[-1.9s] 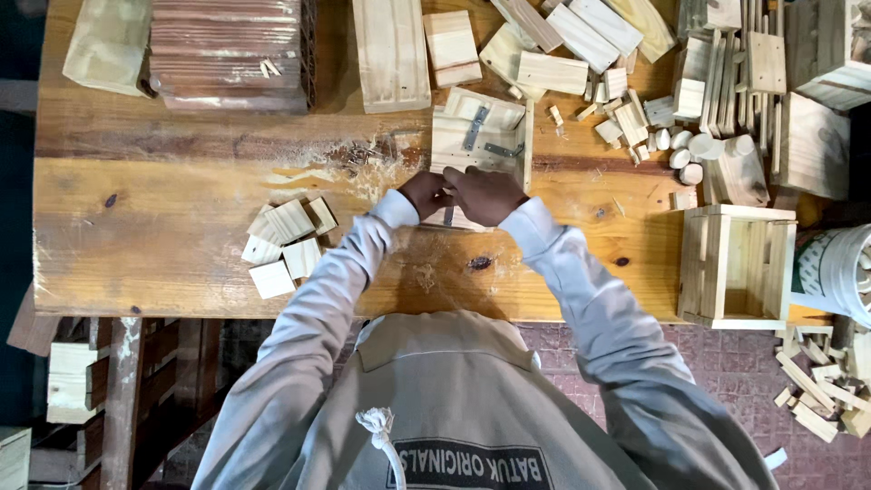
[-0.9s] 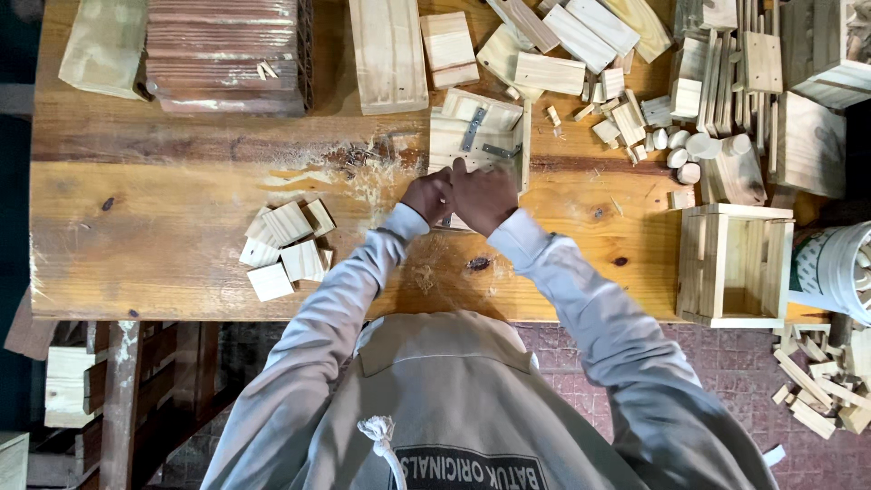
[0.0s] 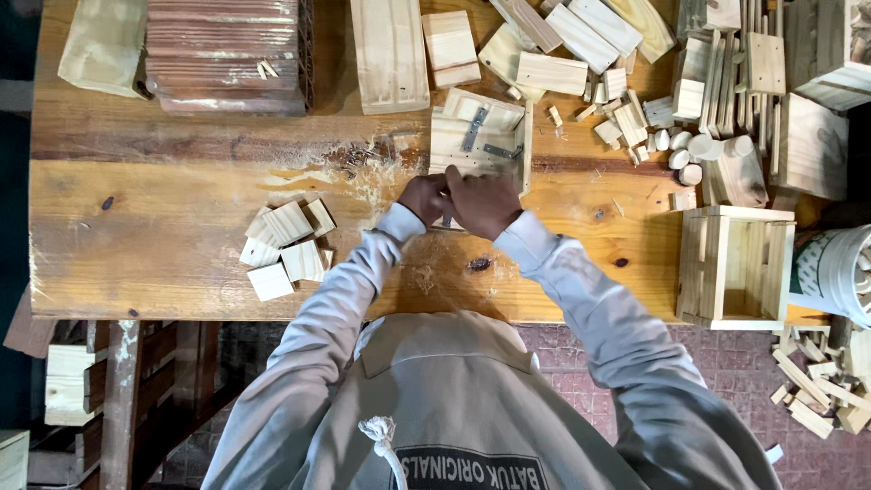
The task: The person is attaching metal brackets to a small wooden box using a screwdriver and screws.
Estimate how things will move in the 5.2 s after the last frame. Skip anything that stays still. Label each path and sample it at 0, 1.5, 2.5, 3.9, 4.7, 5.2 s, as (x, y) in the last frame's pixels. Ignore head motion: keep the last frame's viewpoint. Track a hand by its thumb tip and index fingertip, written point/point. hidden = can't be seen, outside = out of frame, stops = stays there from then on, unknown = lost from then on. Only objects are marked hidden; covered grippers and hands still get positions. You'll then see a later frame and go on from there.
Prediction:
black and yellow screwdriver: hidden hidden (487, 188) (463, 206) hidden hidden
left hand: (453, 201)/(449, 196) (460, 200)/(456, 195) (454, 216)/(451, 208) (455, 219)/(456, 216) stops
right hand: (448, 200)/(456, 187) (457, 192)/(461, 181) (479, 189)/(488, 177) (453, 213)/(473, 205) (461, 212)/(446, 199) (459, 219)/(448, 206)

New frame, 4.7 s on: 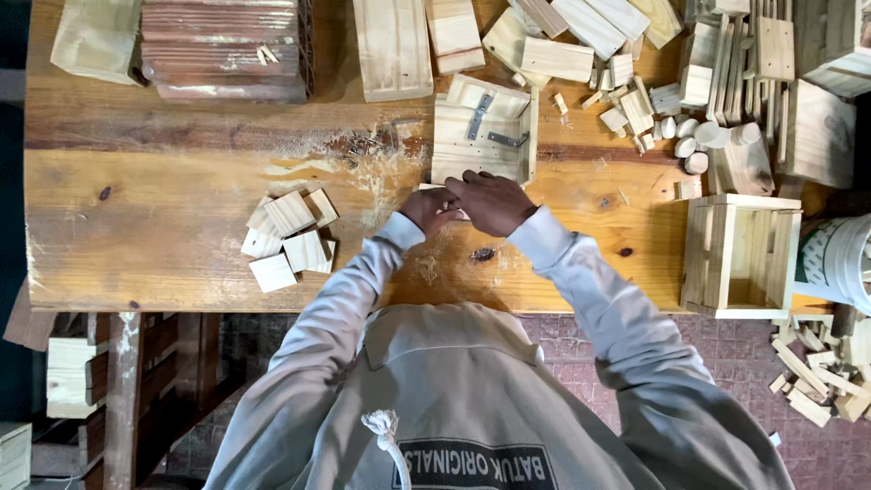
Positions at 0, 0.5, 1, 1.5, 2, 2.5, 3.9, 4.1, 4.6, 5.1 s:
right hand: (467, 201)/(451, 188) (465, 208)/(454, 195) (459, 202)/(466, 197) (454, 201)/(470, 186) (455, 202)/(460, 196) (463, 203)/(453, 187) (444, 199)/(468, 203) (444, 196)/(469, 202) (459, 191)/(480, 196) (453, 189)/(479, 196)

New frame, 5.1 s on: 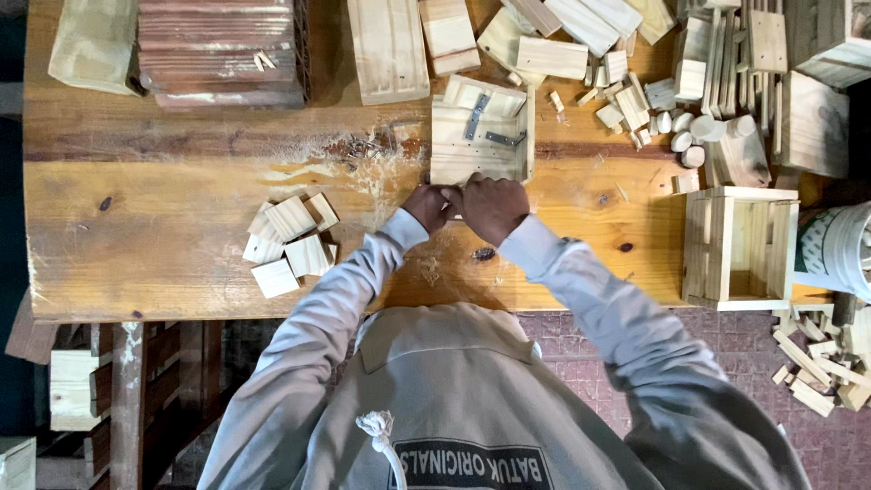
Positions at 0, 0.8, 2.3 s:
right hand: (452, 190)/(478, 196) (462, 205)/(465, 193) (451, 192)/(460, 193)

